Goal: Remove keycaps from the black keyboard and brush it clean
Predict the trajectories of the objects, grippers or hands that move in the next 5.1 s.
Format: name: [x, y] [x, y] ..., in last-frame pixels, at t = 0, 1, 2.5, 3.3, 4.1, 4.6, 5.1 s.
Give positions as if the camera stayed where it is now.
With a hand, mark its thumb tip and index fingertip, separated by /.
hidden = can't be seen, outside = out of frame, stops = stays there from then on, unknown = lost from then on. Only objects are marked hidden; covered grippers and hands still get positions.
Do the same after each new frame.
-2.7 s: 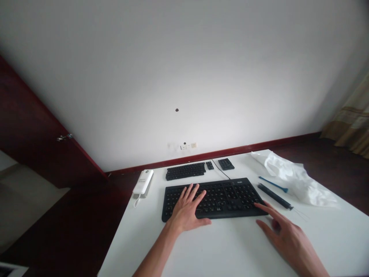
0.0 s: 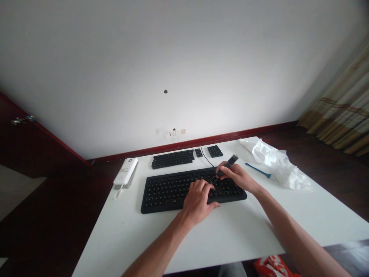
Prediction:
black keycap puller brush: [227, 165] [224, 173] [226, 164] [234, 158] [233, 158] [229, 169] [225, 176]
left hand: [222, 204]/[214, 190] [220, 206]/[219, 191] [219, 204]/[216, 190] [215, 191]/[215, 189] [209, 197]/[208, 189] [216, 203]/[213, 194] [215, 203]/[213, 195]
right hand: [220, 167]/[218, 173] [218, 180]/[215, 185] [220, 167]/[214, 172] [228, 157]/[223, 165] [230, 157]/[223, 165] [220, 171]/[217, 172] [216, 181]/[214, 182]

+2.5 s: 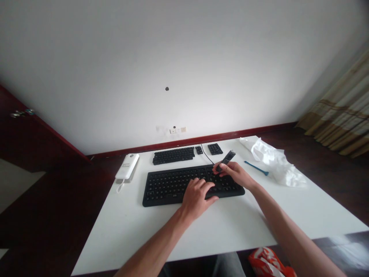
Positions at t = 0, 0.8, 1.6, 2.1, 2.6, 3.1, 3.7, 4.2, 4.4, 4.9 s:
black keycap puller brush: [225, 161] [233, 156] [233, 155] [229, 166] [225, 173] [222, 176] [220, 180] [225, 178] [232, 172] [239, 176]
left hand: [218, 199]/[215, 186] [214, 187]/[214, 185] [208, 192]/[208, 184] [215, 198]/[212, 189] [214, 198]/[212, 190] [211, 199]/[213, 198] [211, 199]/[213, 194] [211, 198]/[214, 192] [212, 197]/[213, 188] [210, 191]/[210, 188]
right hand: [220, 164]/[214, 169] [228, 155]/[223, 162] [229, 155]/[222, 162] [220, 167]/[217, 169] [215, 177]/[214, 178] [212, 184]/[211, 185] [213, 189]/[210, 190] [218, 183]/[213, 183] [223, 177]/[219, 178] [228, 178]/[224, 178]

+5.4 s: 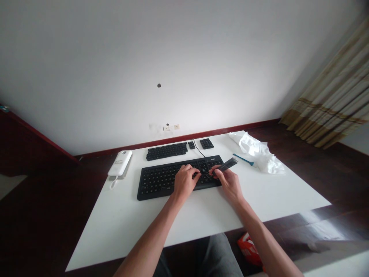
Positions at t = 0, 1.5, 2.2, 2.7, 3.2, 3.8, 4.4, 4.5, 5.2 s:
black keycap puller brush: [225, 166] [219, 168] [217, 169] [222, 165] [230, 164] [230, 163] [225, 165] stops
left hand: [200, 175]/[200, 172] [211, 190]/[210, 190] [209, 189]/[210, 184] [209, 187]/[210, 183] [208, 183]/[207, 180] [204, 177]/[204, 171] [214, 187]/[211, 179] stops
right hand: [216, 169]/[212, 170] [210, 172]/[209, 174] [211, 174]/[208, 178] [216, 169]/[212, 172] [222, 165]/[218, 167] [223, 165]/[218, 167] [218, 168]/[215, 168] stops

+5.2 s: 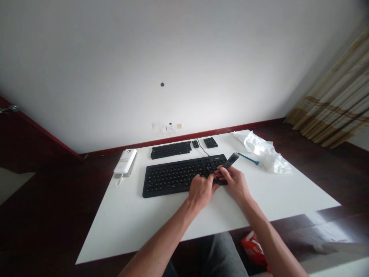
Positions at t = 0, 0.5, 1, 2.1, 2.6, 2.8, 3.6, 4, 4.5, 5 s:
black keycap puller brush: [228, 163] [223, 167] [228, 164] [235, 162] [246, 168] stops
black keycap: hidden hidden hidden hidden hidden hidden hidden hidden [206, 171] [210, 156]
left hand: [218, 186]/[215, 178] [215, 186]/[218, 181] [215, 187]/[218, 182] [216, 186]/[216, 186] [201, 172]/[200, 174] [196, 172]/[194, 162] [195, 193]/[193, 161] [194, 176]/[191, 161] [192, 171]/[190, 162] [191, 170]/[190, 162]
right hand: [220, 167]/[217, 169] [217, 173]/[215, 175] [222, 169]/[218, 172] [230, 165]/[225, 171] [246, 169]/[249, 168] [237, 166]/[237, 163] [223, 171]/[223, 165] [211, 168]/[207, 170] [207, 171]/[204, 172] [211, 156]/[209, 156]

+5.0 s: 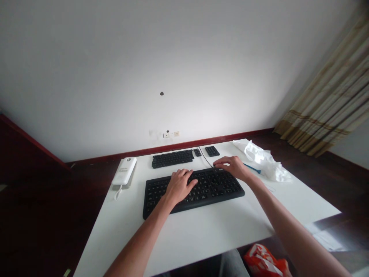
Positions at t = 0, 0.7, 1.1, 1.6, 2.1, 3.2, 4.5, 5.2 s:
black keycap: hidden [210, 185] [210, 185] [209, 185] [218, 161] [216, 161] [214, 161] [213, 161]
right hand: [216, 165]/[213, 165] [216, 158]/[213, 159] [214, 162]/[214, 163] [208, 184]/[208, 185] [219, 160]/[219, 162] [219, 161]/[217, 160] [216, 161]/[215, 162] [215, 184]/[215, 186]

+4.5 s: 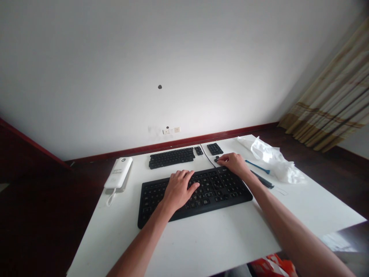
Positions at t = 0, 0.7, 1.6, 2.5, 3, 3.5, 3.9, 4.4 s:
black keycap: hidden [217, 189] [222, 160] [220, 160] [220, 160] stops
right hand: [219, 161]/[218, 162] [219, 188]/[219, 191] [225, 161]/[223, 158] [222, 161]/[222, 162] [222, 161]/[222, 162] [218, 161]/[216, 158] [215, 161]/[214, 158] [217, 160]/[217, 157]

